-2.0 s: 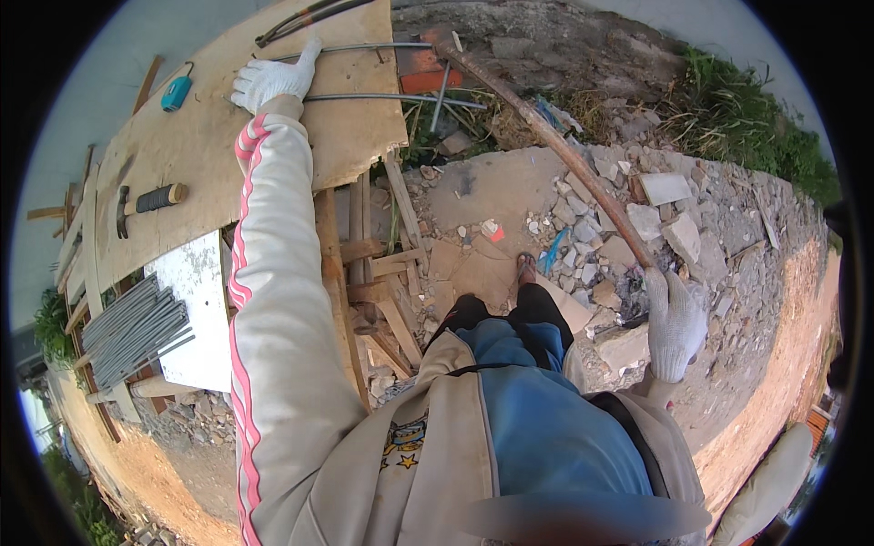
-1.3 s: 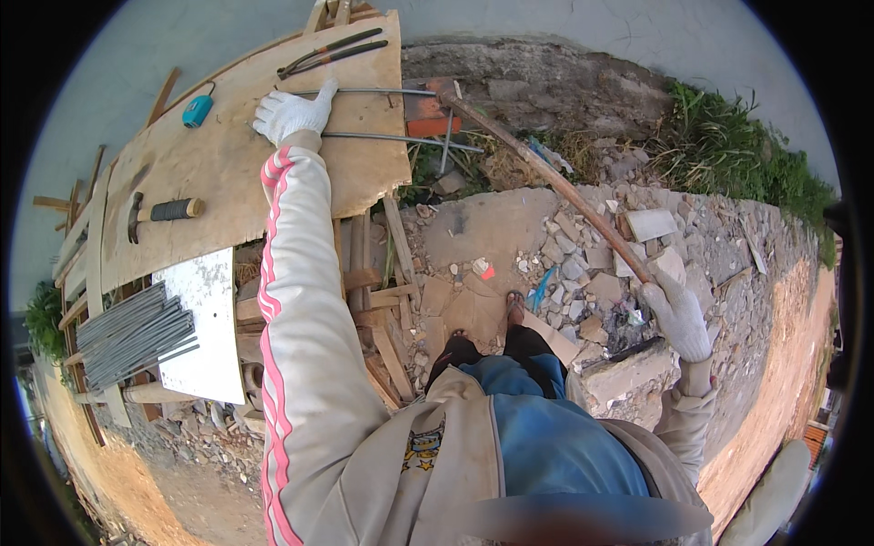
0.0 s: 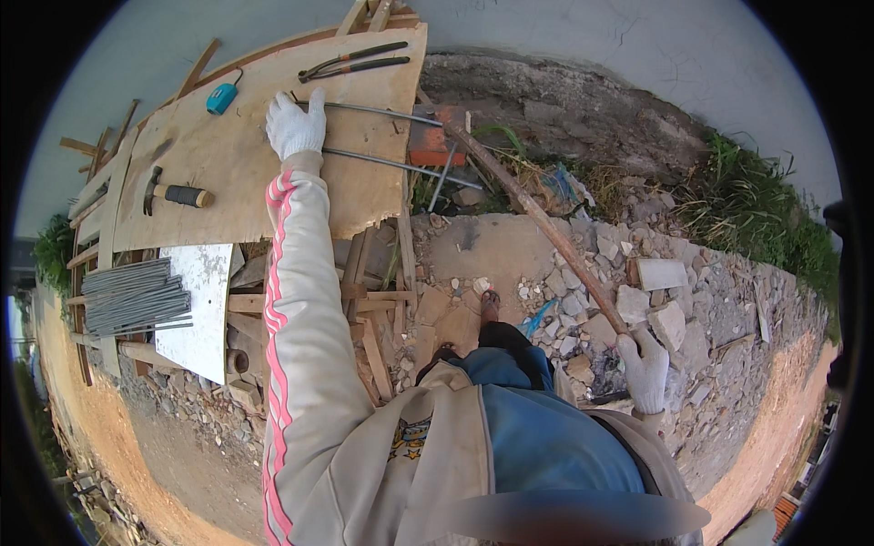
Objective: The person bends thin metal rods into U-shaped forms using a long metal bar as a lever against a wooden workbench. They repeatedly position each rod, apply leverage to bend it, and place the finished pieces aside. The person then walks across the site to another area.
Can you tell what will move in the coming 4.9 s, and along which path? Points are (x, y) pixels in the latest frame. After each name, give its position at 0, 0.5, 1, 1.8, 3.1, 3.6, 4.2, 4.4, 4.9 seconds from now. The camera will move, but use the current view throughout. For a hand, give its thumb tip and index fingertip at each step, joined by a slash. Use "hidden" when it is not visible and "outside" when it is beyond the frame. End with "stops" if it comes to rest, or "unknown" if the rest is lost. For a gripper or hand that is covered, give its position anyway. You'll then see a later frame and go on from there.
long rusty metal bending bar: (544, 221) (591, 141) (489, 159) (517, 121) (501, 118) (497, 116) (497, 125) stops
thin steel rod bent into a loop: (376, 136) (367, 147) (380, 146) (355, 125) (367, 130) (366, 131) (371, 140) stops
left hand: (322, 92)/(280, 93) (306, 98)/(282, 99) (322, 103)/(290, 98) (201, 101)/(230, 93) (280, 126)/(264, 123) (354, 151)/(337, 138) (362, 164)/(343, 156) (361, 161)/(341, 149) (369, 117)/(324, 110)
right hand: (622, 332)/(627, 337) (573, 242)/(583, 242) (474, 177)/(475, 184) (493, 142)/(496, 147) (484, 136)/(492, 136) (476, 133)/(486, 139) (479, 136)/(489, 143) (479, 136)/(486, 140) (484, 137)/(493, 139)

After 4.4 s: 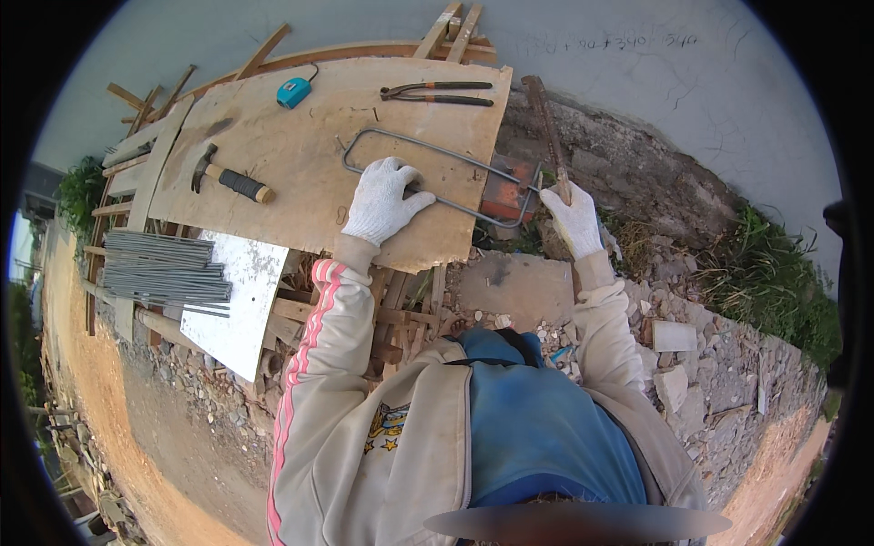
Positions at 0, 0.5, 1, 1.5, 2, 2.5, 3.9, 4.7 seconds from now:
long rusty metal bending bar: (564, 184) (565, 184) (590, 201) (612, 203) (592, 178) (589, 174) (592, 181) (610, 270)
thin steel rod bent into a loop: (440, 175) (443, 174) (446, 180) (440, 181) (469, 175) (460, 175) (445, 180) (439, 159)
left hand: (432, 196)/(413, 179) (443, 151)/(398, 131) (445, 155)/(388, 130) (439, 145)/(379, 134) (463, 132)/(410, 111) (455, 130)/(394, 105) (440, 141)/(389, 124) (453, 125)/(405, 117)
right hand: (543, 193)/(547, 196) (547, 195)/(554, 197) (586, 213)/(590, 211) (623, 212)/(633, 215) (601, 182)/(609, 176) (597, 181)/(605, 172) (671, 168)/(681, 170) (655, 369)/(665, 376)

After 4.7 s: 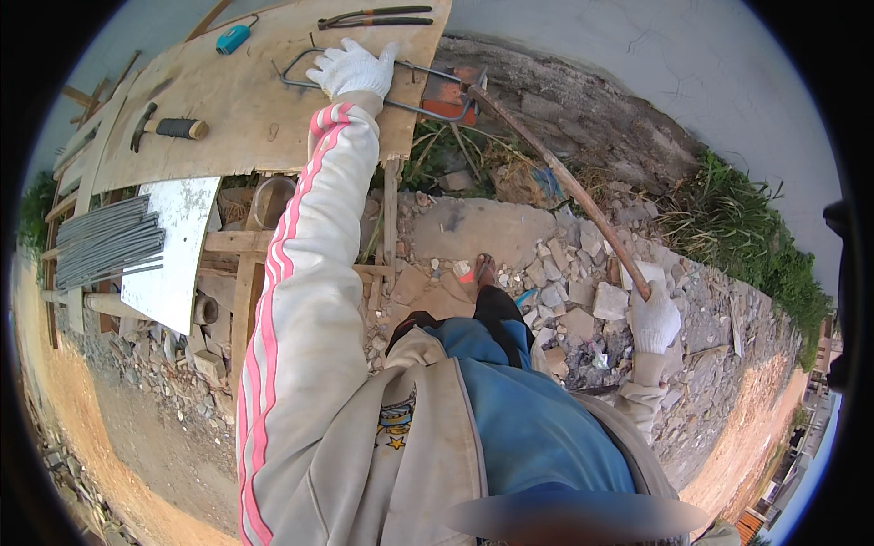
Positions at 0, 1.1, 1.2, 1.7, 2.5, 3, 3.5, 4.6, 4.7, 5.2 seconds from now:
long rusty metal bending bar: (571, 184) (577, 198) (577, 203) (535, 249) (530, 242) (511, 241) (473, 254) (414, 221) (425, 222) (499, 228)
left hand: (392, 48)/(343, 46) (395, 51)/(355, 45) (408, 54)/(372, 45) (426, 63)/(395, 50) (419, 66)/(388, 53) (422, 65)/(388, 52) (421, 63)/(387, 48) (420, 66)/(391, 52) (420, 65)/(391, 54) (357, 59)/(335, 51)
right hand: (635, 286)/(646, 293) (648, 323)/(648, 328) (646, 322)/(645, 328) (549, 412)/(555, 426) (548, 408)/(549, 420) (525, 407)/(513, 431) (426, 412)/(433, 417) (306, 363)/(313, 378) (331, 371)/(336, 386) (463, 389)/(468, 404)

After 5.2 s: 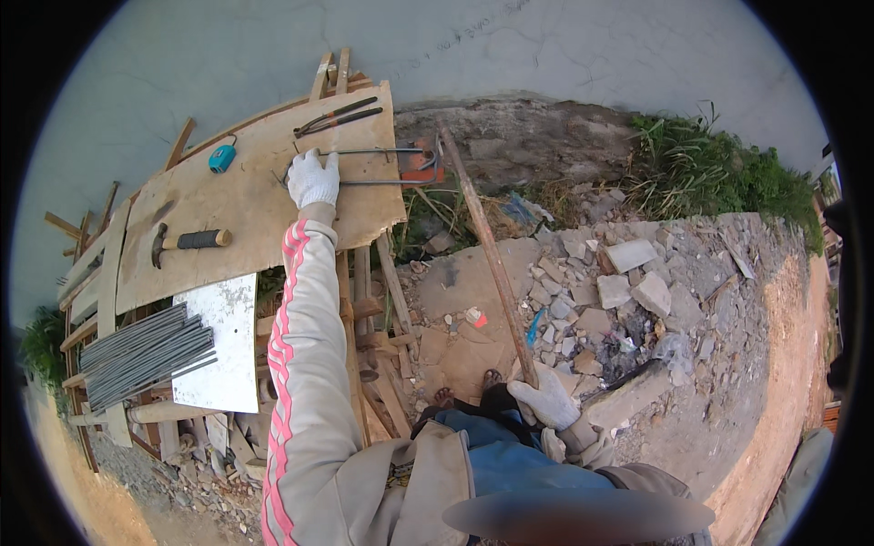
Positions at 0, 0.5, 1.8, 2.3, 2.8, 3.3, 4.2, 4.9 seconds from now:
long rusty metal bending bar: (490, 250) (538, 194) (449, 133) (455, 137) (445, 141) (442, 145) (503, 145) (489, 123)
thin steel rod bent into a loop: (365, 167) (359, 175) (393, 194) (419, 234) (403, 243) (404, 251) (407, 238) (401, 244)
left hand: (335, 156)/(313, 154) (294, 180)/(273, 191) (324, 230)/(299, 225) (405, 340)/(401, 322) (380, 335)/(384, 328) (377, 343)/(385, 336) (373, 337)/(380, 330) (369, 338)/(372, 331)
right hand: (511, 385)/(521, 399) (517, 219)/(523, 222) (442, 146)/(439, 143) (448, 152)/(448, 151) (442, 158)/(444, 158) (447, 165)/(447, 164) (525, 143)/(532, 146) (503, 117)/(508, 103)

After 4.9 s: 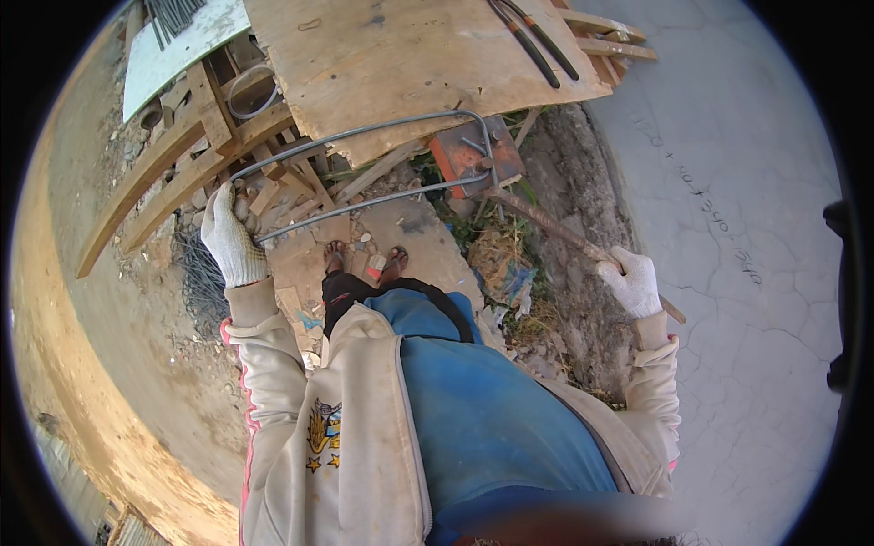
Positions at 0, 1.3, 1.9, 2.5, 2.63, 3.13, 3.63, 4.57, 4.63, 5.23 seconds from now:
long rusty metal bending bar: (584, 247) (579, 241) (573, 250) (527, 320) (534, 324) (529, 322) (479, 350) (395, 344) (400, 342) (322, 273)
thin steel rod bent into a loop: (366, 169) (367, 164) (367, 150) (372, 158) (367, 155) (374, 144) (376, 158) (370, 177) stops
left hand: (226, 186)/(237, 184) (225, 180)/(238, 179) (230, 173)/(241, 173) (256, 155)/(271, 161) (261, 155)/(276, 159) (254, 146)/(272, 155) (272, 153)/(286, 161) (285, 172)/(301, 184) (286, 173)/(302, 183) (274, 178)/(287, 190)
right hand: (596, 266)/(619, 271) (643, 305)/(659, 305) (645, 340)/(648, 347) (512, 442)/(518, 454) (530, 453)/(532, 455) (525, 448)/(522, 454) (440, 475)/(444, 472) (335, 439)/(320, 435) (337, 435)/(319, 432) (227, 340)/(205, 347)

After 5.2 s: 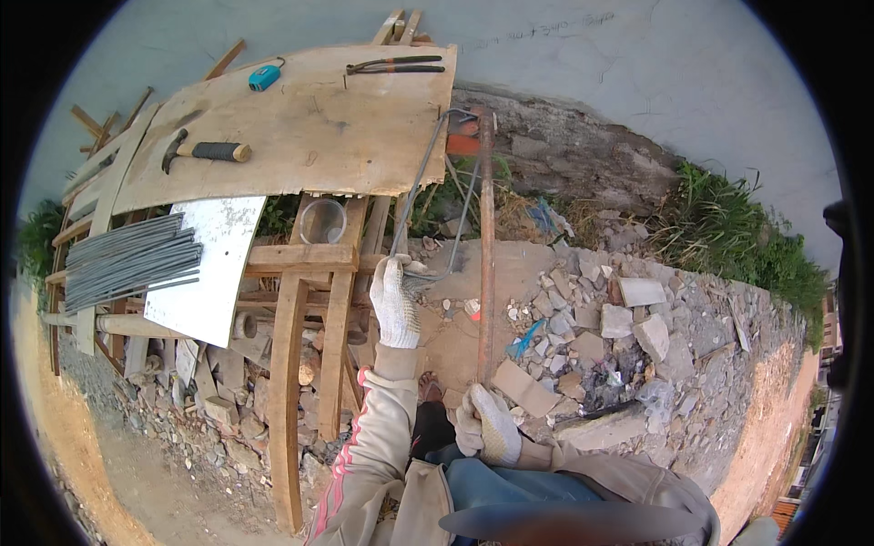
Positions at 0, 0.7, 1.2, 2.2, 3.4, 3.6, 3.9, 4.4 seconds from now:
long rusty metal bending bar: (488, 259) (458, 249) (494, 259) hidden hidden hidden hidden hidden
thin steel rod bent into a loop: (442, 191) (432, 186) (439, 196) (438, 440) hidden hidden hidden hidden
left hand: (392, 261)/(407, 260) (392, 264)/(406, 262) (396, 254)/(402, 250) (426, 435)/(425, 436) (380, 316)/(375, 300) (194, 277)/(192, 276) (139, 284)/(135, 295) (131, 287)/(125, 302)
right hand: (483, 388)/(476, 412) (413, 387)/(408, 413) (475, 388)/(487, 409) (568, 341)/(575, 332) unknown

